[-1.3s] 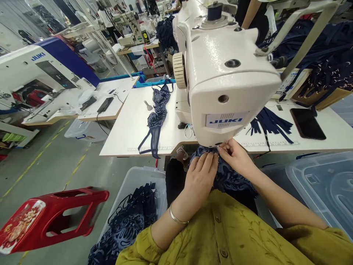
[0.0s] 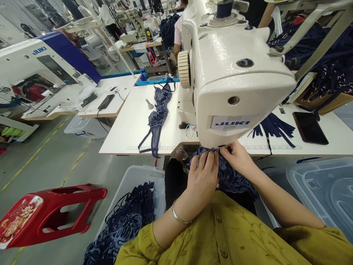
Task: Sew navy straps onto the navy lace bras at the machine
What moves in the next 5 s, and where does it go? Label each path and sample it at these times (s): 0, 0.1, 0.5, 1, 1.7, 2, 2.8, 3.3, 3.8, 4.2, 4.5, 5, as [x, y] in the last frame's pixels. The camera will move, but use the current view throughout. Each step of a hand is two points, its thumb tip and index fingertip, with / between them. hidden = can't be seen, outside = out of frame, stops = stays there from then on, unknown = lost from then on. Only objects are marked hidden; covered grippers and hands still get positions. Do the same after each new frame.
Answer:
navy lace bra: [231, 177] [232, 176] [227, 174] [229, 176] [243, 188] [239, 184] [235, 182] [228, 179] [229, 178] [221, 180] [222, 181] [225, 180]
navy strap: hidden hidden hidden hidden hidden [270, 129] [241, 152] [235, 151] [228, 149] stops
left hand: [214, 170]/[217, 153] [213, 170]/[216, 153] [206, 167]/[214, 153] [210, 167]/[216, 154] [222, 171]/[220, 170] [212, 162]/[219, 158] [214, 168]/[220, 163] [211, 168]/[218, 163] [214, 169]/[222, 163] [212, 166]/[218, 161] [213, 167]/[218, 163] [216, 169]/[222, 164]

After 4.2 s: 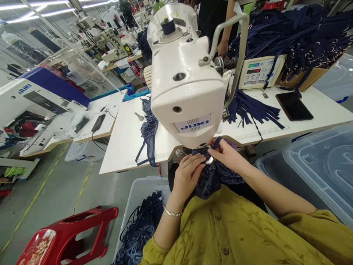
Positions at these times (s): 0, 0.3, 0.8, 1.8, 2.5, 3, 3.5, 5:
navy lace bra: [214, 177] [215, 177] [218, 175] [224, 171] [223, 172] [222, 172] [223, 176] [214, 173]
navy strap: [216, 144] [215, 144] [216, 144] [205, 150] hidden hidden hidden [211, 140]
left hand: [203, 165]/[207, 159] [205, 166]/[208, 160] [207, 167]/[212, 160] [210, 164]/[211, 155] [208, 159]/[207, 151] [208, 160]/[206, 151] [212, 165]/[205, 152] [197, 157]/[204, 156]
right hand: [209, 150]/[208, 145] [209, 149]/[207, 144] [209, 149]/[207, 144] [205, 138]/[202, 134] [203, 136]/[198, 131] [201, 136]/[196, 131] [202, 139]/[198, 134] [209, 146]/[206, 144]

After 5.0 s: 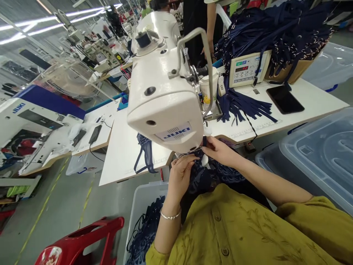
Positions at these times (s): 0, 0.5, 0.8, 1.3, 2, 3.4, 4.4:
navy lace bra: [210, 175] [209, 179] [208, 181] [208, 180] [213, 195] [220, 173] [221, 172]
navy strap: [205, 142] [208, 148] [208, 150] [206, 151] [211, 152] hidden hidden
left hand: [192, 161]/[199, 160] [193, 165]/[198, 162] [192, 166]/[197, 163] [190, 166]/[195, 163] [192, 175]/[200, 172] [205, 168]/[204, 156] [207, 163]/[201, 153]
right hand: [202, 149]/[201, 146] [207, 157]/[203, 153] [204, 160]/[204, 160] [200, 160]/[201, 160] [206, 165]/[207, 163] [199, 142]/[198, 143] [199, 139]/[195, 137]

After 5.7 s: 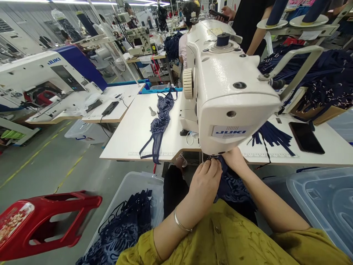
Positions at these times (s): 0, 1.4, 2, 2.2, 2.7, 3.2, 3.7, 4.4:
navy lace bra: [232, 186] [232, 203] [218, 183] [214, 182] [225, 187] [227, 187] [229, 185] [238, 182]
left hand: [218, 171]/[220, 162] [220, 190]/[216, 189] [207, 188]/[208, 189] [208, 188]/[209, 190] [218, 182]/[220, 167] [218, 172]/[219, 160] [218, 172]/[219, 160] [237, 192]/[219, 161]
right hand: [218, 146]/[215, 143] [225, 186]/[219, 188] [213, 163]/[215, 172] [213, 165]/[214, 171] [220, 162]/[218, 161] [221, 154]/[224, 154] [223, 155]/[223, 156] [262, 164]/[272, 171]

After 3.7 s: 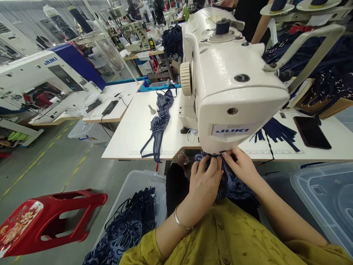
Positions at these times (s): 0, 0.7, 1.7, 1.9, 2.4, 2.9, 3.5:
navy lace bra: [231, 184] [240, 181] [234, 188] stops
left hand: [220, 170]/[220, 158] [239, 191]/[220, 159] [208, 175]/[219, 164] [207, 174]/[219, 164] [207, 174]/[216, 163] [208, 172]/[216, 161] [204, 172]/[214, 161]
right hand: [224, 153]/[224, 154] [265, 161]/[275, 168] [226, 158]/[222, 155] [230, 160]/[222, 152] [222, 155]/[214, 153] [222, 154]/[222, 161] [221, 154]/[214, 156]

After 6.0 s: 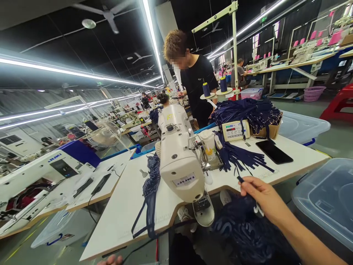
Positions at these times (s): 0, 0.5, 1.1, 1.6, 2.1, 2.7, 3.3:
navy lace bra: [243, 228] [259, 228] [256, 232] [255, 235] [256, 234] [246, 232] [247, 230]
right hand: [241, 183]/[239, 186] [212, 230]/[205, 226] [210, 229]/[205, 229] [214, 235]/[202, 225] [219, 219]/[215, 224] [217, 246]/[221, 253] [215, 237]/[217, 250]

